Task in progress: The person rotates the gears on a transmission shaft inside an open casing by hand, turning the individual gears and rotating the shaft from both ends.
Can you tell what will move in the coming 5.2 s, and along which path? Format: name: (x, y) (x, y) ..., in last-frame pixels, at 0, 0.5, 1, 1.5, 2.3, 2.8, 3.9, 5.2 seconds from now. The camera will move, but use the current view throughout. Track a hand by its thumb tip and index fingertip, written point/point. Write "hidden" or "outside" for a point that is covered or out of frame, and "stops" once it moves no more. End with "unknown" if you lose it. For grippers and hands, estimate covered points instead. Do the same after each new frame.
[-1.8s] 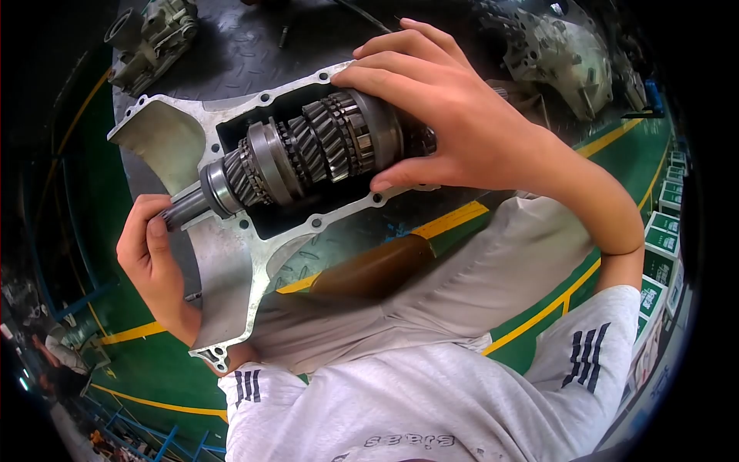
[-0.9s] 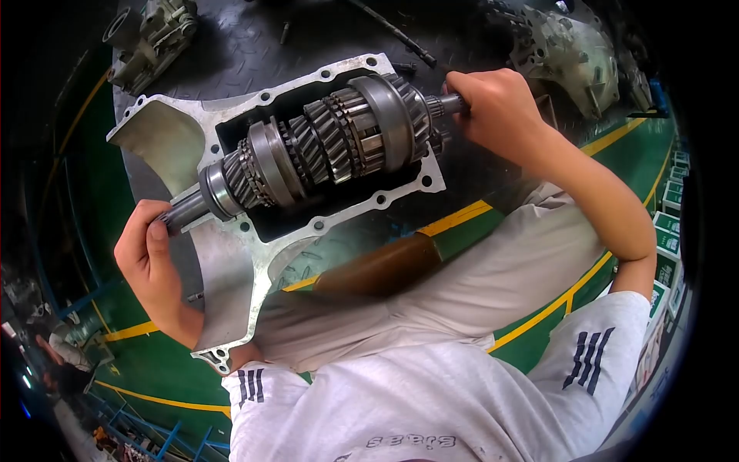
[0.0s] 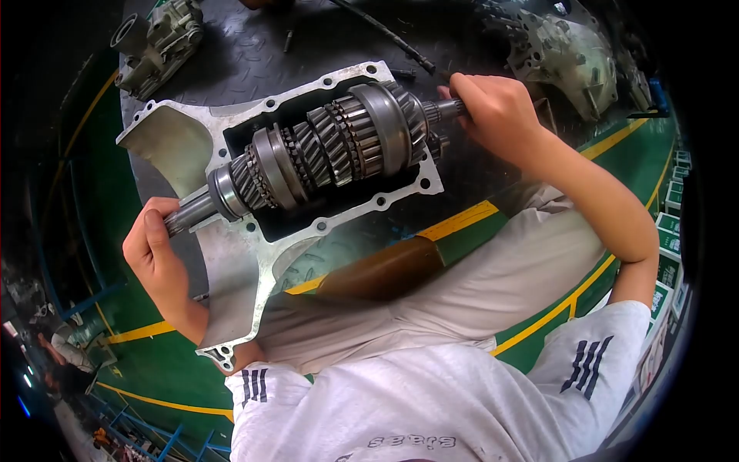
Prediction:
left hand: (150, 209)/(173, 216) (142, 211)/(174, 214) (146, 214)/(175, 225) (181, 230)/(171, 217) (177, 223)/(172, 209) (181, 228)/(174, 206) (180, 224)/(165, 197) (175, 215)/(177, 197)
right hand: (462, 104)/(464, 96) (469, 120)/(471, 115) (470, 133)/(472, 120) (458, 116)/(455, 104) (457, 120)/(468, 113) (460, 130)/(462, 115) (453, 116)/(464, 109) (408, 166)/(352, 84)

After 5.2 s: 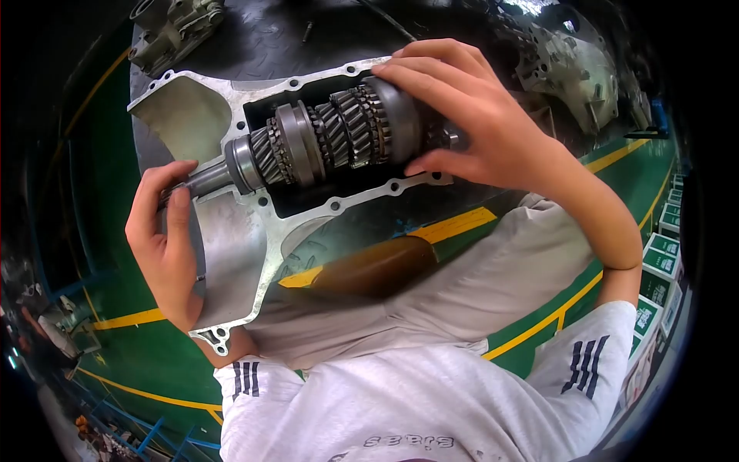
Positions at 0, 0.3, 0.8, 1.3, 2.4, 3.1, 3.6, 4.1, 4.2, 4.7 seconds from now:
steel transmission shaft with gears: (336, 135) (336, 134) (337, 134) (331, 135) (320, 142) stops
right hand: (422, 156)/(380, 70) (414, 155)/(367, 71) (414, 152)/(374, 71) (364, 181)/(315, 91) (343, 169)/(278, 106) (360, 159)/(294, 100) (340, 168)/(282, 124) (342, 169)/(289, 132) (342, 169)/(289, 132) (338, 172)/(291, 141)

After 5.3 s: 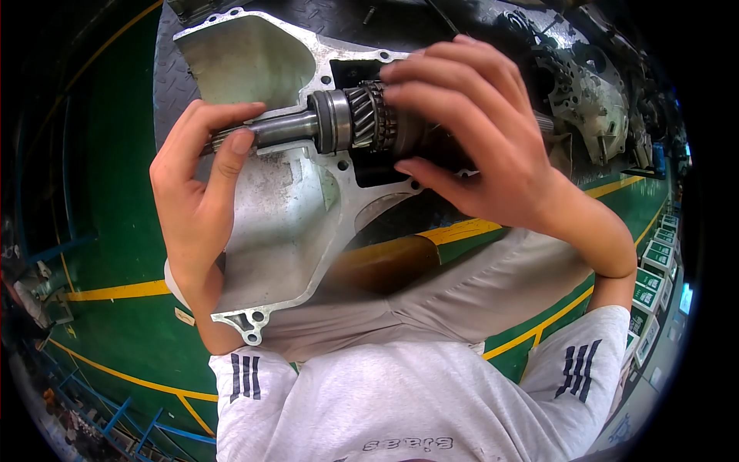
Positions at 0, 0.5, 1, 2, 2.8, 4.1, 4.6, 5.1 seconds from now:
steel transmission shaft with gears: (417, 119) (418, 118) (419, 119) (407, 118) (413, 113) (406, 117) (406, 118) (383, 120)
left hand: (247, 127)/(255, 109) (250, 125)/(256, 109) (248, 128)/(251, 110) (234, 136)/(227, 130) (213, 136)/(208, 117) (227, 159)/(217, 127) (232, 157)/(224, 130) (352, 164)/(305, 49)
right hand: (422, 153)/(399, 87) (411, 151)/(372, 67) (419, 146)/(376, 63) (505, 118)/(516, 112) (514, 133)/(518, 104) (512, 123)/(509, 102) (513, 127)/(512, 110) (518, 126)/(517, 104)

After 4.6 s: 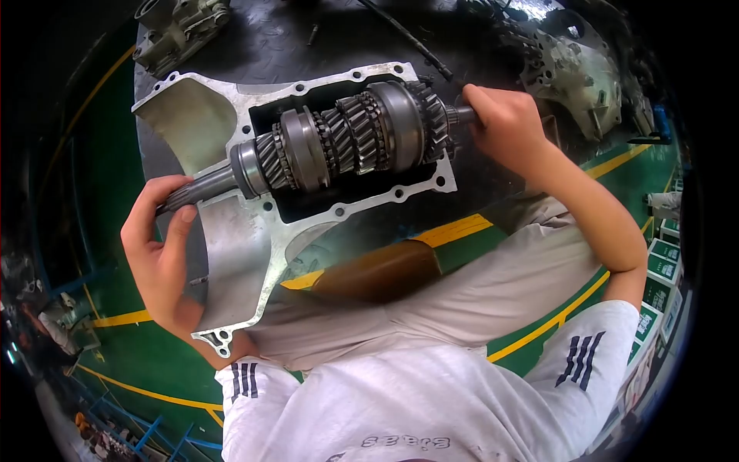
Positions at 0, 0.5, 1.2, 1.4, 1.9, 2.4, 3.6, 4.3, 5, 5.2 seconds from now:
steel transmission shaft with gears: (339, 141) (339, 139) (335, 137) (334, 138) (337, 135) (335, 136) (337, 136) (320, 132) (341, 133) (338, 134)
left hand: (192, 205)/(183, 184) (245, 215)/(201, 125) (289, 194)/(299, 103) (292, 200)/(295, 104) (310, 197)/(313, 99) (307, 185)/(321, 91) (309, 121)/(314, 90) (229, 136)/(244, 113) (339, 187)/(355, 96) (392, 169)/(410, 73)
right hand: (478, 119)/(471, 102) (483, 117)/(476, 94) (478, 119)/(478, 106) (477, 121)/(479, 118) (474, 119)/(475, 113) (473, 119)/(470, 107) (480, 114)/(476, 100) (474, 109)/(475, 94) (475, 118)/(469, 103) (479, 128)/(474, 110)

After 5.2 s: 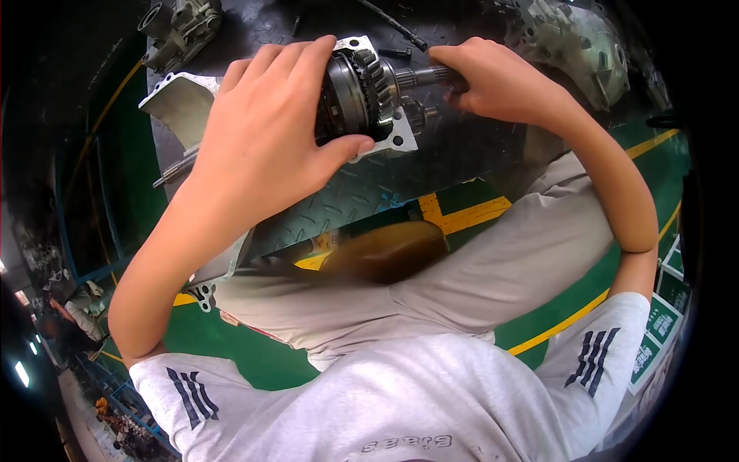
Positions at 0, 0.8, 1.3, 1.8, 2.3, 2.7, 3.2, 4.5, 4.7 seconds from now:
left hand: (343, 132)/(340, 40) (332, 126)/(319, 53) (347, 121)/(322, 53) (319, 132)/(299, 67) (319, 130)/(305, 65) (317, 128)/(306, 63) (315, 123)/(305, 66) (257, 156)/(255, 85) (263, 156)/(261, 85)
right hand: (457, 93)/(449, 74) (451, 85)/(443, 66) (450, 83)/(438, 64) (446, 85)/(440, 67) (450, 85)/(441, 69) (449, 84)/(443, 71) (445, 81)/(438, 63) (450, 90)/(453, 84) (442, 85)/(445, 77)

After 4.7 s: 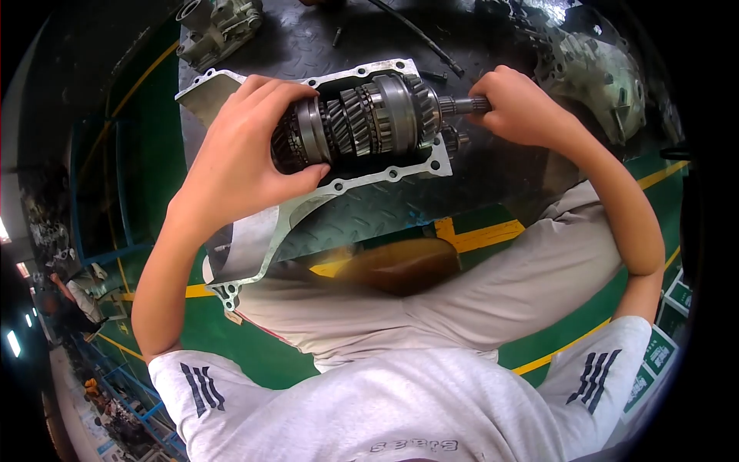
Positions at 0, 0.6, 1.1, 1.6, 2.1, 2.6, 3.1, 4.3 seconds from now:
left hand: (306, 165)/(312, 95) (330, 166)/(337, 80) (332, 166)/(339, 85) (370, 150)/(365, 73) (388, 148)/(383, 72) (369, 147)/(361, 76) (364, 147)/(372, 75) (205, 142)/(204, 115)
right hand: (474, 112)/(477, 104) (485, 120)/(489, 117) (477, 108)/(475, 101) (477, 108)/(470, 97) (477, 109)/(476, 102) (478, 111)/(483, 94) (470, 113)/(490, 108) (485, 110)/(481, 97)

